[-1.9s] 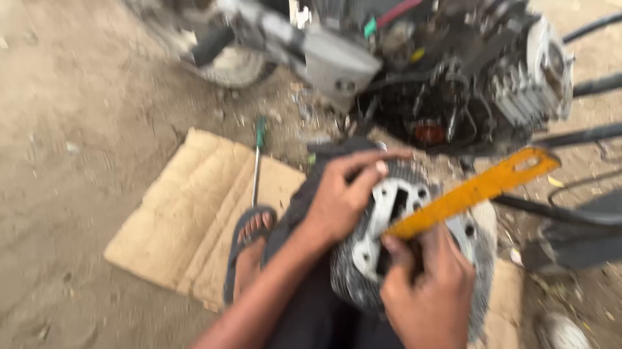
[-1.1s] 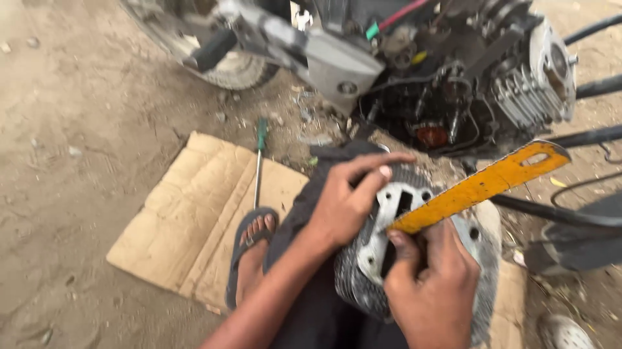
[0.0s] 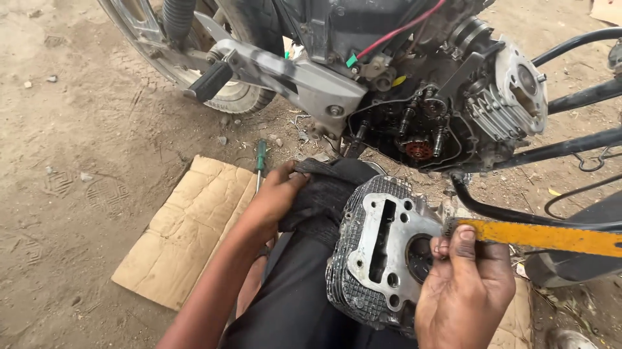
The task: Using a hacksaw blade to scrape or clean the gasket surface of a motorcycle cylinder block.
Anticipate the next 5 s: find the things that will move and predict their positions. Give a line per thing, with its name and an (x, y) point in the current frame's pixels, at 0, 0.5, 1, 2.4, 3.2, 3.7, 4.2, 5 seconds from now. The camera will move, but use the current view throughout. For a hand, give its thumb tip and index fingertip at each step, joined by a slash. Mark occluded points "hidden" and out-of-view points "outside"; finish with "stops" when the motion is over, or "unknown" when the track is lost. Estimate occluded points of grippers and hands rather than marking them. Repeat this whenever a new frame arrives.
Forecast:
yellow hacksaw blade: (544, 238) (535, 236) (544, 234) outside (461, 345) (525, 319) (502, 275) (483, 265)
dark cloth rag: (321, 194) (378, 210) (373, 211) (287, 257) (293, 248) (279, 228) (315, 208) (315, 208)
left hand: (303, 174)/(300, 165) (394, 209)/(390, 213) (367, 276)/(379, 234) (288, 272)/(289, 246) (279, 232)/(272, 214) (249, 218)/(242, 213) (333, 272)/(315, 242) (344, 293)/(328, 252)
right hand: (467, 230)/(469, 223) (442, 231)/(445, 222) (461, 228)/(458, 224) (407, 348)/(416, 334) (429, 334)/(423, 312) (439, 291)/(446, 281) (409, 262)/(413, 255) (401, 258)/(405, 253)

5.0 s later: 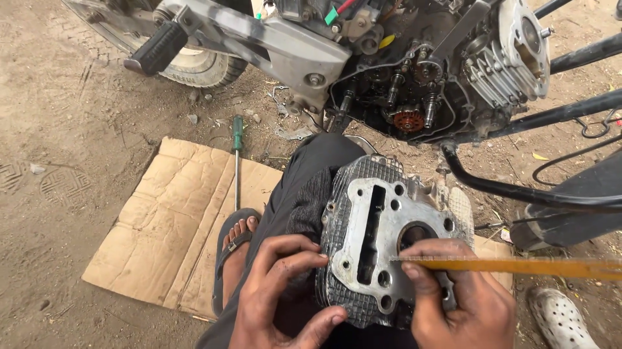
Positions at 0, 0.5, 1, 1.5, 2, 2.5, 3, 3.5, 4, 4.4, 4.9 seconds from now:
yellow hacksaw blade: (510, 266) (534, 277) (582, 290) (604, 294) (503, 243) (473, 232) (470, 238) (476, 243) (482, 256) (469, 267) (474, 276)
finned metal cylinder head: (394, 242) (398, 242) (398, 242) (398, 242) (399, 231) (404, 227) (402, 226) (403, 225) (406, 230) stops
left hand: (345, 310)/(322, 259) (324, 292)/(304, 247) (437, 299)/(411, 165) (298, 165)/(302, 153) (393, 329)/(345, 226) (377, 321)/(339, 228) (371, 323)/(337, 228) (368, 320)/(337, 228) (367, 326)/(334, 232) (361, 320)/(332, 231) (361, 325)/(340, 232)
right hand: (409, 258)/(413, 253) (454, 261)/(460, 252) (497, 267)/(504, 251) (510, 266)/(514, 254) (390, 256)/(393, 247) (372, 244)/(376, 241) (374, 249)/(376, 243) (375, 255)/(373, 248) (380, 258)/(376, 253) (373, 268)/(374, 268) (381, 271)/(374, 264)

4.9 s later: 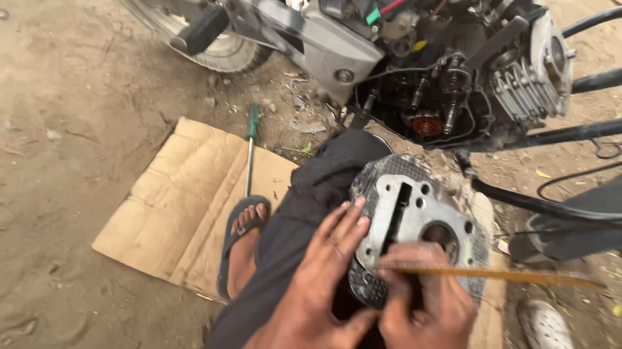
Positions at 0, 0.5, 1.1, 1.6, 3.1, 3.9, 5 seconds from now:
yellow hacksaw blade: (491, 274) (490, 256) (506, 232) (496, 240) (484, 206) (483, 221) (476, 235)
finned metal cylinder head: (416, 233) (415, 231) (416, 231) (409, 227) (409, 217) (409, 230) (409, 234)
left hand: (376, 316)/(366, 225) (375, 314)/(364, 223) (381, 315)/(364, 224) (382, 312)/(361, 223) (369, 302)/(353, 208) (367, 316)/(354, 222) (375, 316)/(357, 220)
right hand: (399, 266)/(396, 258) (395, 258)/(396, 250) (399, 250)/(415, 233) (401, 239)/(404, 224) (383, 231)/(386, 220) (389, 257)/(387, 239) (383, 251)/(390, 243)

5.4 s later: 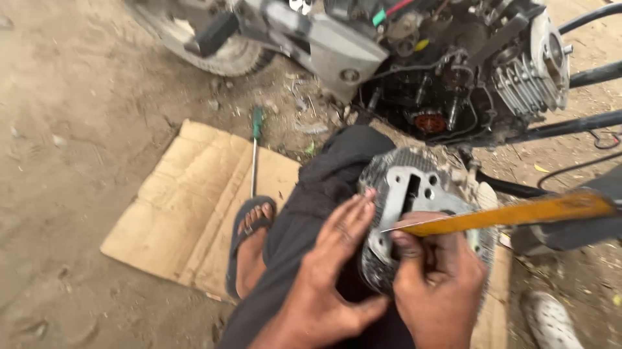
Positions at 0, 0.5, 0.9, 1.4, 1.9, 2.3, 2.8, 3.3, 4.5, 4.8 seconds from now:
yellow hacksaw blade: (501, 216) (495, 229) (492, 230) (493, 255) (497, 254) (509, 237) (499, 240) (508, 238) (295, 271) (298, 236)
finned metal cylinder head: (424, 218) (428, 221) (430, 222) stops
left hand: (386, 301)/(374, 206) (384, 300)/(375, 204) (388, 303)/(378, 207) (388, 307)/(380, 211) (392, 304)/(378, 207) (388, 302)/(377, 206) (387, 297)/(378, 205) (393, 298)/(385, 203) (337, 290)/(364, 307) (320, 246)/(341, 266)
right hand: (405, 236)/(406, 230) (400, 250)/(399, 242) (403, 251)/(401, 244) (407, 256)/(403, 252) (410, 252)/(407, 247) (413, 242)/(410, 237) (408, 243)/(409, 237) (415, 248)/(419, 241) (523, 292)/(493, 288) (471, 263)/(450, 252)

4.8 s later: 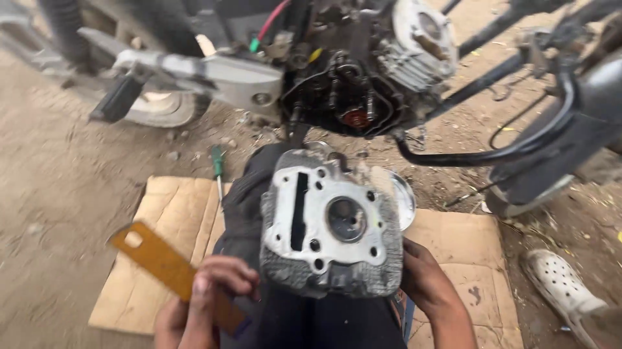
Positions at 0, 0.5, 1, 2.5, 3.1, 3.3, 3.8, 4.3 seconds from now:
yellow hacksaw blade: (177, 275) (176, 288) (171, 291) (452, 214) (420, 224) (422, 225) (426, 225) (422, 212)
small dark sandpaper piece: hidden (396, 244) (363, 207) hidden hidden hidden hidden hidden
left hand: (198, 278)/(237, 289) (193, 285)/(229, 296) (189, 287)/(224, 301) (249, 272)/(243, 245) (264, 267)/(263, 249) stops
right hand: (400, 243)/(383, 238) (399, 240)/(397, 227) (359, 222)/(360, 211) (388, 221)/(395, 209) (376, 223)/(379, 216) (376, 223)/(379, 218) (384, 222)/(389, 220) (377, 208)/(382, 201)

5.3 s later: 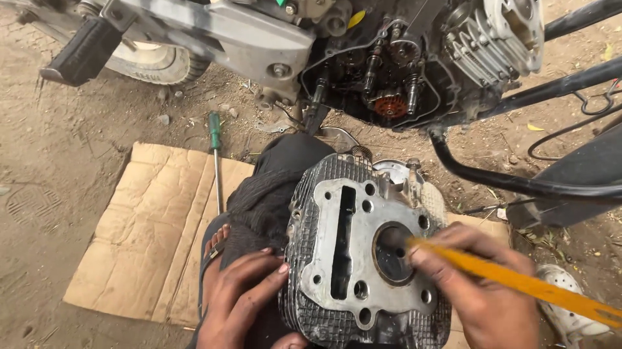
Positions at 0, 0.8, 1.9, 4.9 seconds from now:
yellow hacksaw blade: (520, 281) (517, 296) (582, 308) outside
finned metal cylinder head: (367, 254) (371, 254) (386, 263) outside
left hand: (306, 335)/(284, 271) (309, 335)/(288, 273) (308, 334)/(294, 278) outside
right hand: (423, 255)/(429, 256) (432, 247)/(437, 246) (475, 245)/(479, 243) outside

